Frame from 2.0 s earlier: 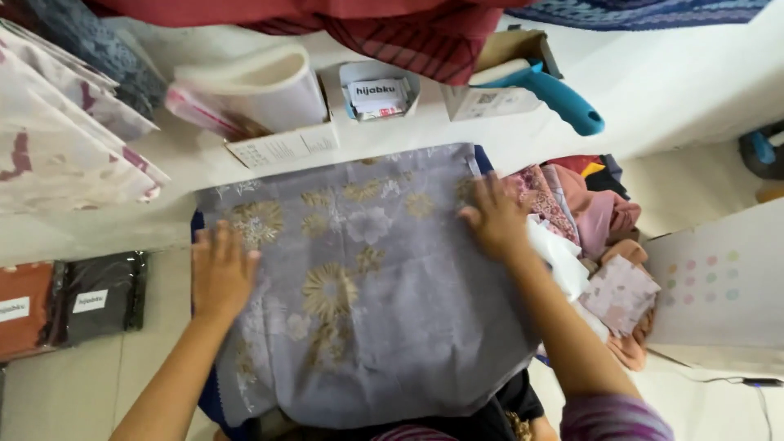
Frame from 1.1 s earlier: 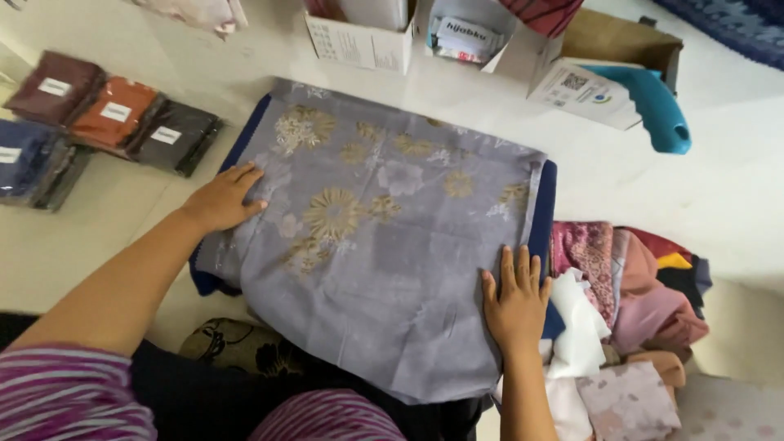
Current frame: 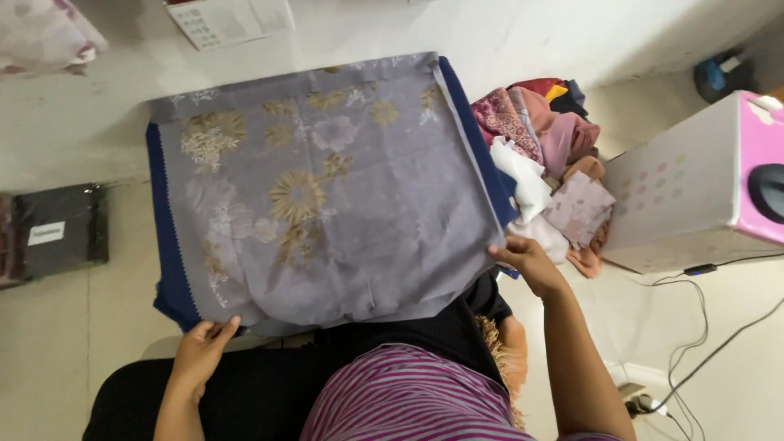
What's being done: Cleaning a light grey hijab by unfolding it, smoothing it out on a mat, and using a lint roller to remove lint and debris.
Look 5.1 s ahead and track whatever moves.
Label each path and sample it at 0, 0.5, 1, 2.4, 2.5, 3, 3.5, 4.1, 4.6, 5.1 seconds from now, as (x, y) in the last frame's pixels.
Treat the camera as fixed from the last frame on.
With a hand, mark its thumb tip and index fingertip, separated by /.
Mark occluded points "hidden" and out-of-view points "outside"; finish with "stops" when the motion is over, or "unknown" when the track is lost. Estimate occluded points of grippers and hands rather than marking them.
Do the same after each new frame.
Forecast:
light grey floral hijab: (331, 202) (319, 198) (315, 196) (337, 196) (335, 199) (335, 192) (335, 192) (326, 198) (324, 202) (322, 212)
left hand: (234, 324)/(232, 330) (182, 323)/(183, 334) (175, 326)/(180, 314) (228, 321)/(232, 322) (227, 326)/(224, 327) (241, 307)/(243, 323) (241, 306)/(238, 303) (177, 335)/(181, 329) (195, 352)/(196, 353) (178, 353)/(190, 359)
right hand: (493, 249)/(490, 249) (505, 214)/(502, 222) (510, 217)/(500, 216) (494, 220)/(486, 216) (492, 223)/(486, 215) (493, 219)/(487, 211) (492, 219)/(486, 211) (515, 209)/(506, 216) (504, 229)/(509, 226) (498, 267)/(503, 269)

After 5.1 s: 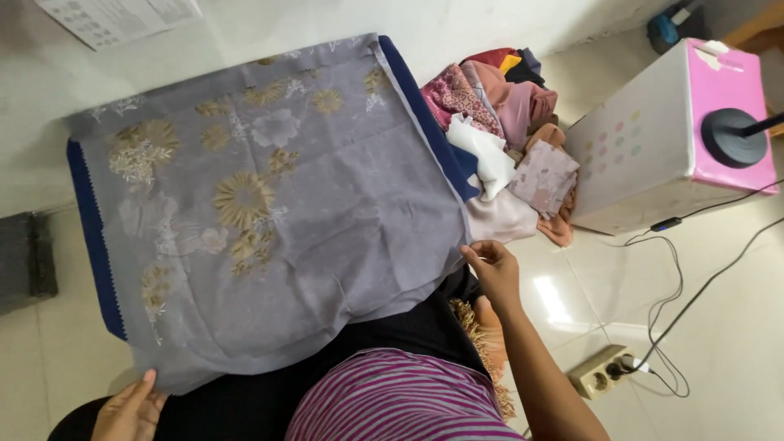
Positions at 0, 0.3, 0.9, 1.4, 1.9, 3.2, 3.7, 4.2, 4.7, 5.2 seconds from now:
light grey floral hijab: (279, 214) (281, 217) (279, 216) (284, 213) (270, 210) (242, 168) stops
teal-handled lint roller: outside outside outside outside outside outside outside (163, 214) (412, 118) (193, 173)
left hand: (145, 377)/(160, 381) (152, 379)/(165, 375) (143, 383)/(153, 389) (148, 385)/(136, 371) (155, 334)/(116, 323) (156, 240)/(113, 219) (138, 237)/(102, 223) (119, 239)/(96, 216) (121, 242)/(95, 219) (131, 203)/(110, 180)
right hand: (464, 251)/(469, 253) (464, 249)/(467, 249) (476, 248)/(472, 247) (490, 242)/(480, 250) (423, 223)/(425, 202) outside outside (167, 181)/(205, 189) (431, 93)/(434, 95) (206, 144)/(231, 154)

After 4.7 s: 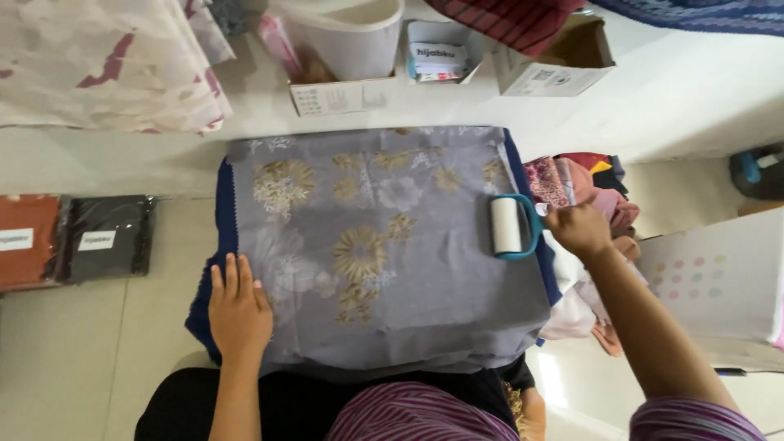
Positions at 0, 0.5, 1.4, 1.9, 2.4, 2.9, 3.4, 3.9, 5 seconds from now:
teal-handled lint roller: (524, 225) (326, 229) (406, 187) (512, 178) (465, 167) (472, 217) (347, 257) (546, 236) (574, 271)
left hand: (258, 283)/(243, 258) (273, 248)/(260, 222) (277, 247)/(264, 219) (273, 244)/(256, 217) (275, 248)/(261, 221) (275, 250)/(257, 224) (259, 256)/(248, 231) (258, 260)/(247, 235) (262, 267)/(251, 242)
right hand: (551, 212)/(554, 216) (349, 211)/(363, 222) (436, 172)/(438, 177) (535, 165)/(545, 185) (502, 158)/(499, 159) (502, 208)/(515, 210) (372, 249)/(386, 247) (577, 230)/(579, 230) (606, 263)/(616, 284)

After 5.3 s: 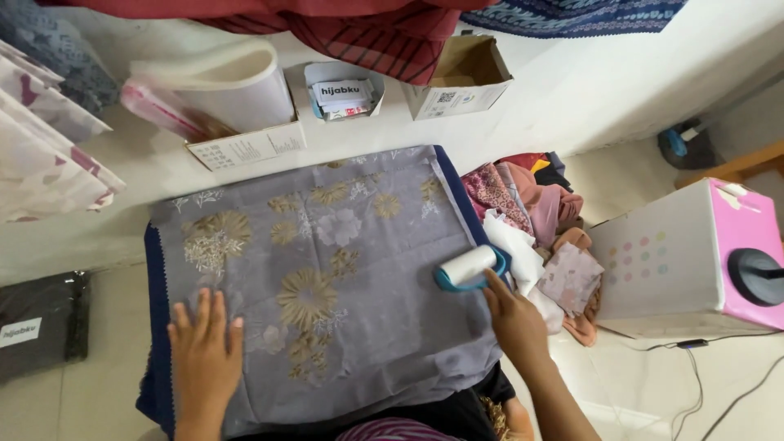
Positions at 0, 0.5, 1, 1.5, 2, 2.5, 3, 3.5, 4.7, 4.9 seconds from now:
light grey floral hijab: (331, 292) (331, 292) (331, 292) (331, 292) (331, 292) (331, 292) (331, 292) (331, 292) (347, 277) (345, 275)
teal-handled lint roller: (478, 274) (431, 187) (474, 254) (442, 190) (492, 282) (487, 266) (531, 212) (479, 68) hidden hidden
left hand: (239, 323)/(216, 295) (252, 323)/(229, 291) (250, 317)/(226, 286) (248, 317)/(224, 286) (252, 317)/(228, 285) (252, 320)/(229, 287) (254, 317)/(232, 286) (254, 317)/(230, 286) (221, 429)/(207, 424) (213, 432)/(197, 426)
right hand: (484, 294)/(493, 271) (436, 197)/(439, 190) (479, 269)/(481, 254) (446, 200)/(448, 193) (500, 303)/(503, 284) (493, 288)/(496, 272) (562, 244)/(560, 219) (503, 71)/(492, 82) (498, 310)/(497, 307) (498, 311)/(497, 305)

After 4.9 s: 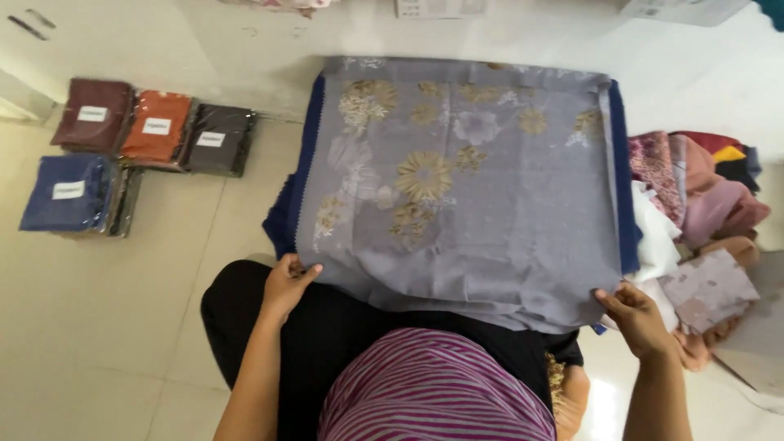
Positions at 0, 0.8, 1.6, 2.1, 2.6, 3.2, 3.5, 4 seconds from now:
light grey floral hijab: (461, 196) (462, 197) (462, 193) (459, 197) (455, 181) (432, 176) stops
left hand: (316, 270)/(306, 263) (317, 262)/(304, 249) (310, 265)/(312, 258) (296, 275)/(299, 272) (278, 74)/(277, 82) (338, 80)/(326, 93) (343, 88)/(331, 91) (273, 259)/(283, 268)
right hand: (604, 295)/(604, 290) (617, 308)/(604, 306) (605, 303)/(595, 296) (639, 305)/(627, 300) (746, 116)/(775, 109) (597, 97)/(600, 100) (593, 101)/(596, 101) (590, 271)/(579, 287)

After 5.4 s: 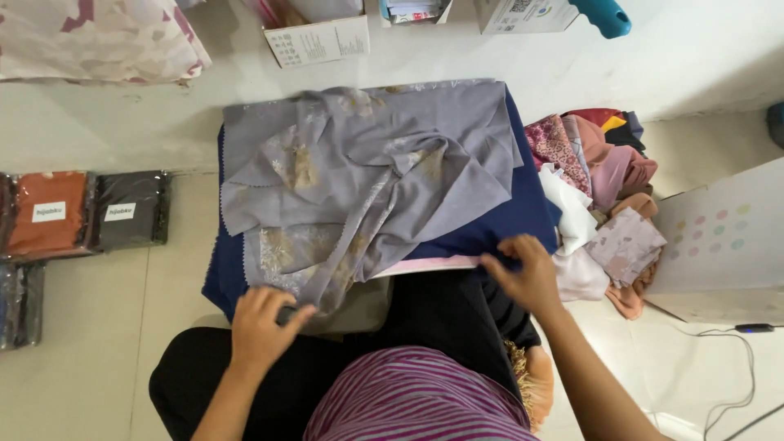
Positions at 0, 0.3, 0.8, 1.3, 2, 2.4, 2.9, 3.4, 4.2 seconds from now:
light grey floral hijab: (365, 181) (370, 177) (380, 159) (376, 165) (373, 148) (366, 150) (366, 156) (376, 153) (383, 158)
navy blue cloth mat: (386, 214) (390, 211) (395, 239) (393, 240) (380, 215) stops
left hand: (314, 304)/(295, 297) (318, 284)/(321, 281) (268, 205)/(258, 200) (287, 314)/(274, 317) (266, 129)/(257, 126) (247, 196)/(242, 193) (282, 238)/(269, 230) (274, 218)/(270, 199) (313, 122)/(298, 128)
right hand: (478, 256)/(499, 249) (489, 270)/(489, 251) (555, 294)/(541, 298) (544, 280)/(533, 274) (404, 133)/(404, 130) (529, 152)/(525, 145) (458, 160)/(457, 144) (355, 152)/(338, 148) (400, 121)/(409, 111)

